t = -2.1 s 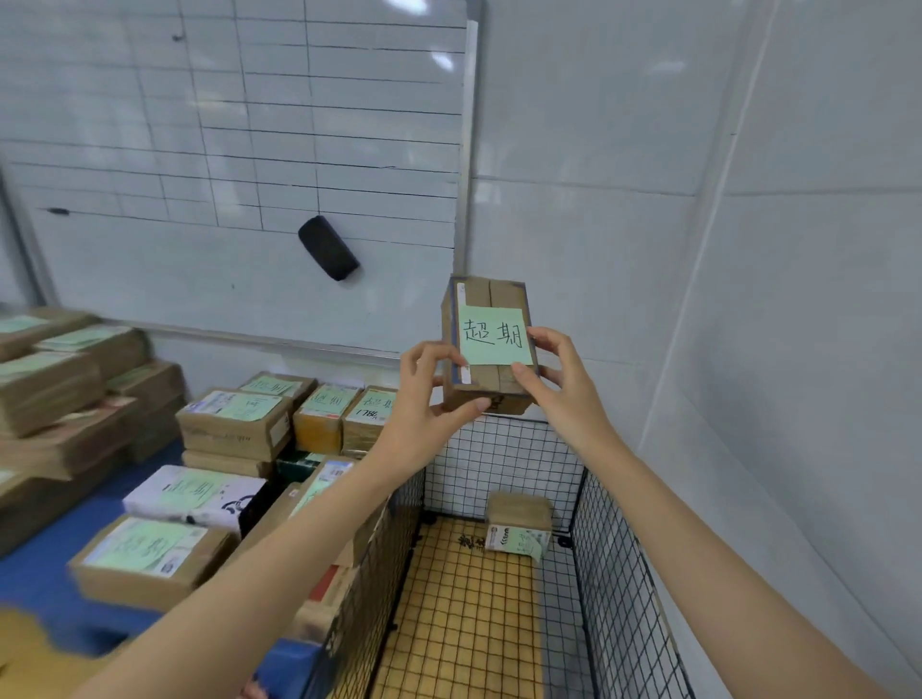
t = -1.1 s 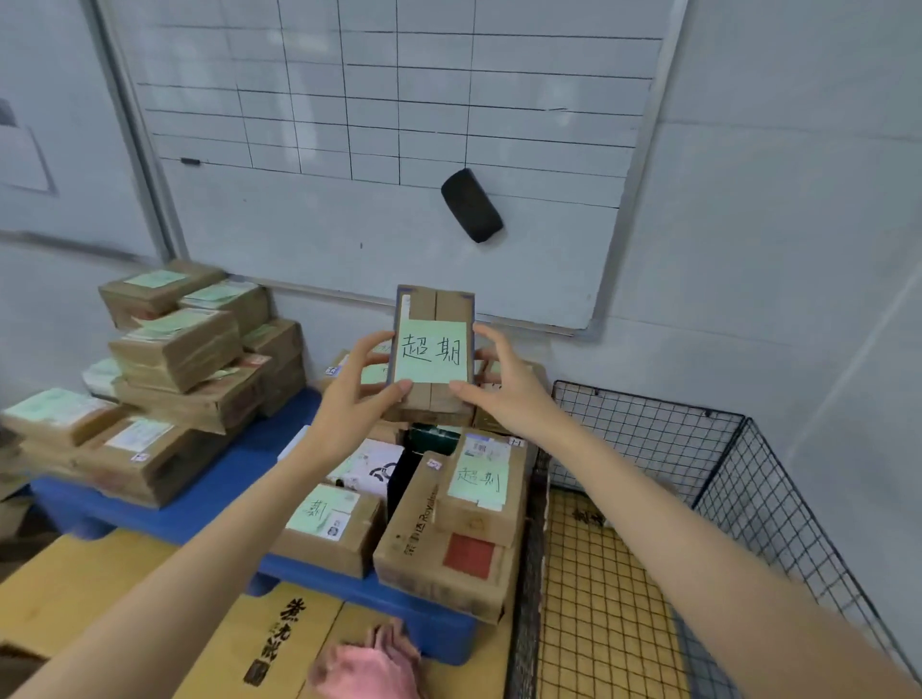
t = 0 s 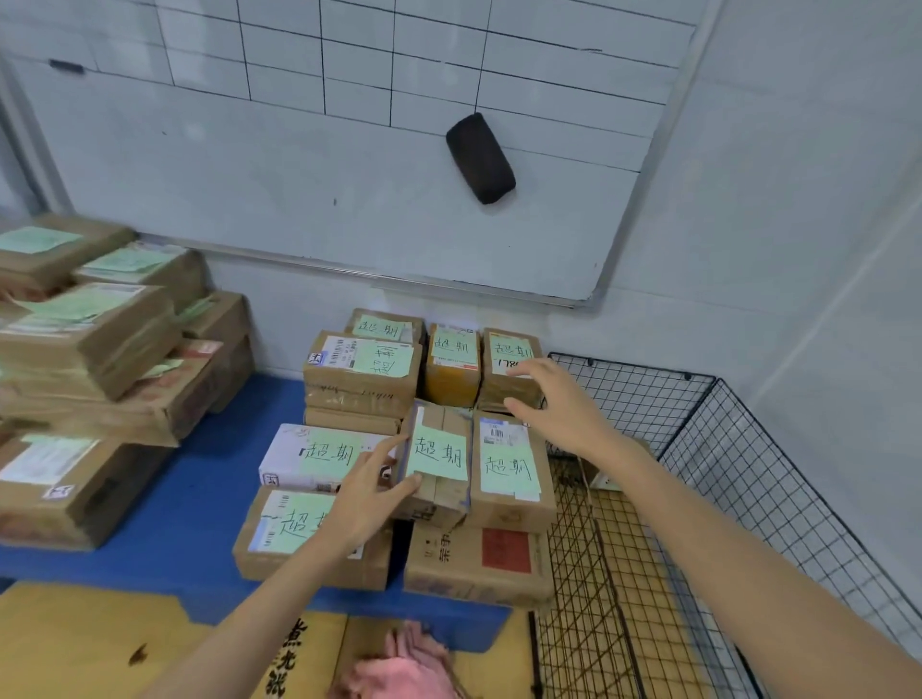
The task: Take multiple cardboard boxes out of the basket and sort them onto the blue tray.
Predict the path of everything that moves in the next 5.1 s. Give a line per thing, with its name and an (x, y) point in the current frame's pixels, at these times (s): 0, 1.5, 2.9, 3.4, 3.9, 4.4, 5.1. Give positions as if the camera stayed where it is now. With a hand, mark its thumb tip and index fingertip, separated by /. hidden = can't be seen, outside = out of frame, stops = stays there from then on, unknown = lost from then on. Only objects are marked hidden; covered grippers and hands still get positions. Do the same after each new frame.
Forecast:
cardboard box with white label, black digits and green note: (605, 470) (605, 470) (620, 460) (627, 459) (696, 379) (769, 273) (706, 275)
left hand: (420, 473)/(410, 432) (684, 430)/(642, 376) (623, 478)/(600, 447) (626, 479)/(608, 445) (695, 387)/(668, 344) (776, 298)/(775, 227) (714, 290)/(687, 227)
right hand: (506, 398)/(505, 369) (671, 429)/(673, 386) (634, 483)/(644, 450) (652, 476)/(652, 439) (719, 382)/(736, 360) (800, 285)/(826, 259) (740, 288)/(736, 267)

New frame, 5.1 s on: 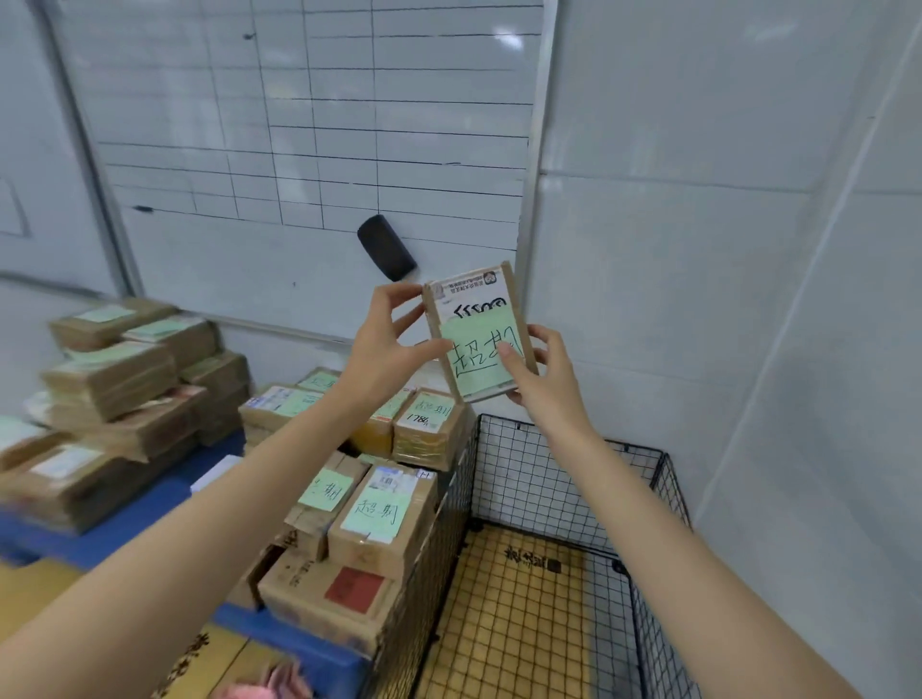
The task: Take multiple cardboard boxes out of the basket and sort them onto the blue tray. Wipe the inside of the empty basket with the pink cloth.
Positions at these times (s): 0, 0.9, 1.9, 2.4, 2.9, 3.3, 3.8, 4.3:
cardboard box with white label, black digits and green note: (480, 331) (228, 362) (253, 480) (242, 479) stops
pink cloth: (267, 683) (267, 683) (267, 683) (267, 683) (267, 683) (267, 683) (267, 683) outside
left hand: (448, 341)/(422, 291) (194, 383)/(196, 336) (218, 494)/(226, 459) (210, 490)/(216, 453) (194, 534)/(201, 476) (172, 621)/(185, 550) outside/(164, 659) outside/(167, 697)
right hand: (499, 342)/(518, 325) (237, 376)/(277, 347) (287, 451)/(313, 422) (271, 478)/(296, 448) (252, 527)/(279, 480) (226, 610)/(259, 554) outside/(259, 674) outside/(277, 681)

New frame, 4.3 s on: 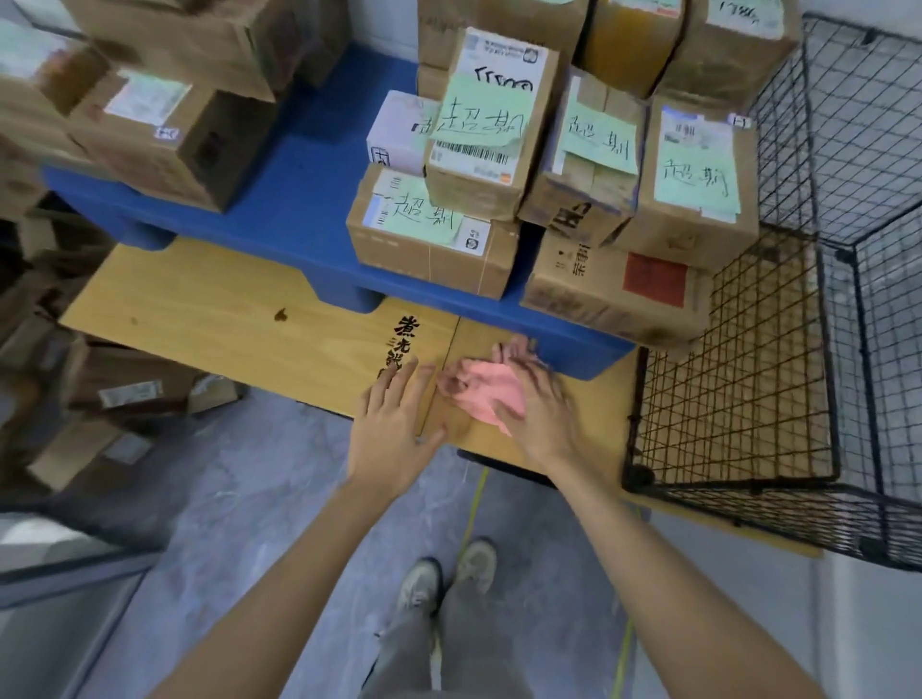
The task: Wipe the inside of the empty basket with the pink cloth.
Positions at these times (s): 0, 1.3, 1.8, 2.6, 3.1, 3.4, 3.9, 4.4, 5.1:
pink cloth: (487, 386) (680, 331) outside outside outside outside outside (884, 512) (909, 513)
left hand: (443, 423)/(427, 373) (538, 377)/(535, 277) (831, 509)/(881, 425) (785, 490)/(856, 445) (803, 491)/(856, 452) (807, 493)/(851, 455) (803, 494)/(854, 452) (787, 490)/(859, 449) (796, 490)/(858, 449)
right hand: (493, 403)/(513, 358) (676, 345)/(726, 244) outside (921, 499)/(877, 456) outside outside outside/(900, 470) (871, 475)/(836, 456) (889, 478)/(861, 450)

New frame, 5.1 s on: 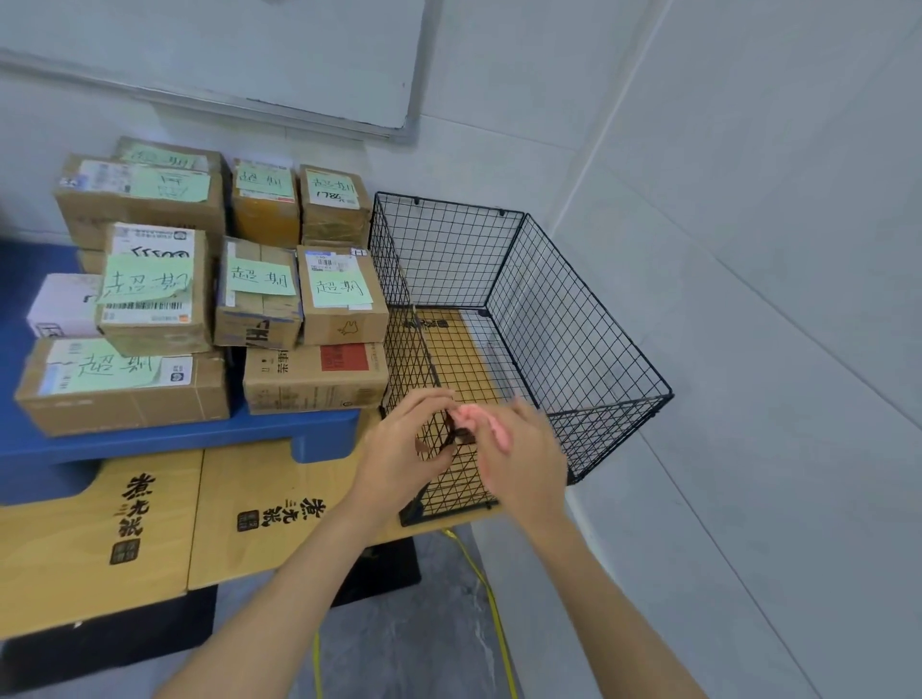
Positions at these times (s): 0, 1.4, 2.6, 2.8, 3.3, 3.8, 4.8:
pink cloth: (483, 424) (543, 409) (601, 400) (530, 416) (625, 393) (570, 404) (635, 396)
left hand: (453, 445)/(461, 405) (521, 393)/(514, 369) (505, 394)/(507, 371) (521, 394)/(507, 373) (500, 397)/(509, 375) (492, 393)/(497, 376) (494, 393)/(497, 385)
right hand: (475, 412)/(471, 407) (549, 405)/(540, 397) (614, 397)/(581, 392) (529, 411)/(520, 403) (637, 391)/(616, 392) (580, 401)/(557, 394) (647, 392)/(621, 389)

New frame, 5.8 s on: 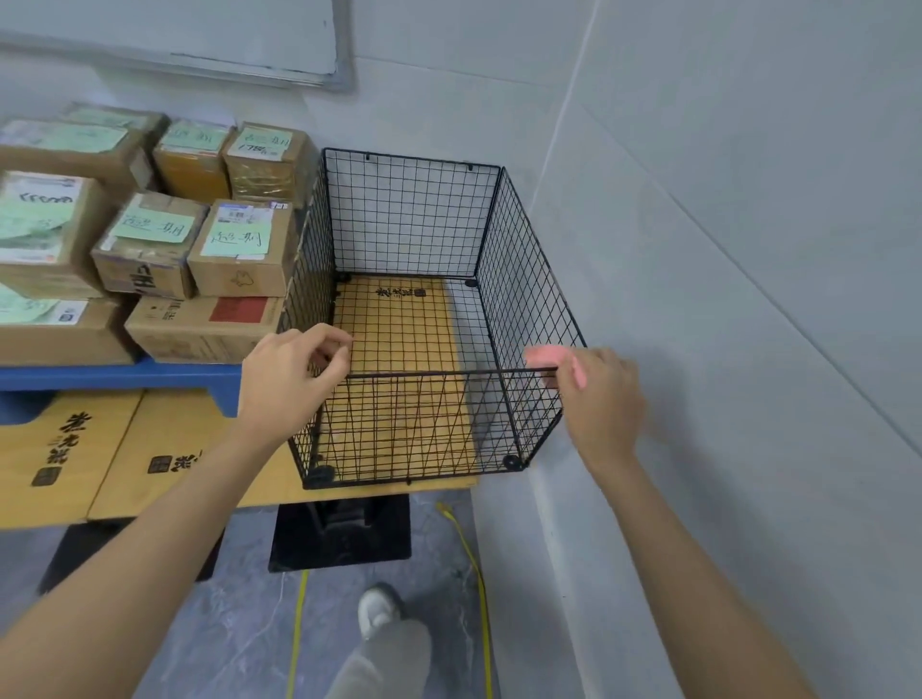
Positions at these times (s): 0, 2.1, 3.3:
pink cloth: (556, 362) (369, 438) (359, 404)
left hand: (342, 344)/(350, 343) (305, 346)/(278, 331) (301, 354)/(277, 330)
right hand: (569, 366)/(569, 369) (327, 441)/(320, 453) (315, 417)/(309, 418)

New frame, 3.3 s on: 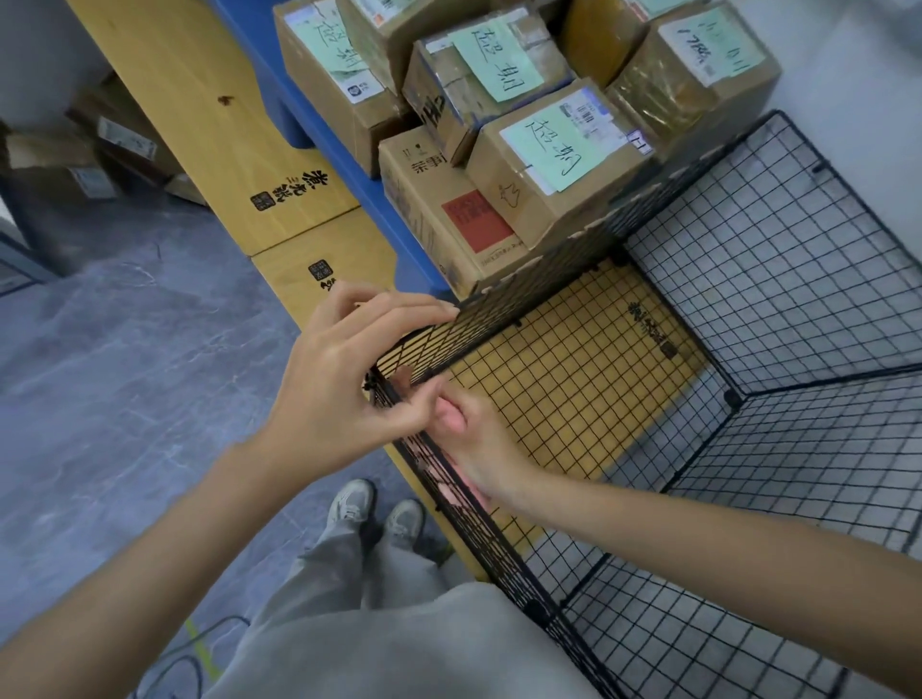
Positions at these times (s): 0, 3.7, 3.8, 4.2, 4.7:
pink cloth: (452, 447) (508, 553) (560, 598) (570, 617) (581, 638)
left hand: (438, 367)/(451, 311) (522, 421)/(535, 374) (523, 420)/(535, 374) (519, 412)/(530, 372) (519, 413)/(529, 372)
right hand: (405, 409)/(400, 403) (494, 551)/(486, 548) (526, 557)/(520, 571) unknown

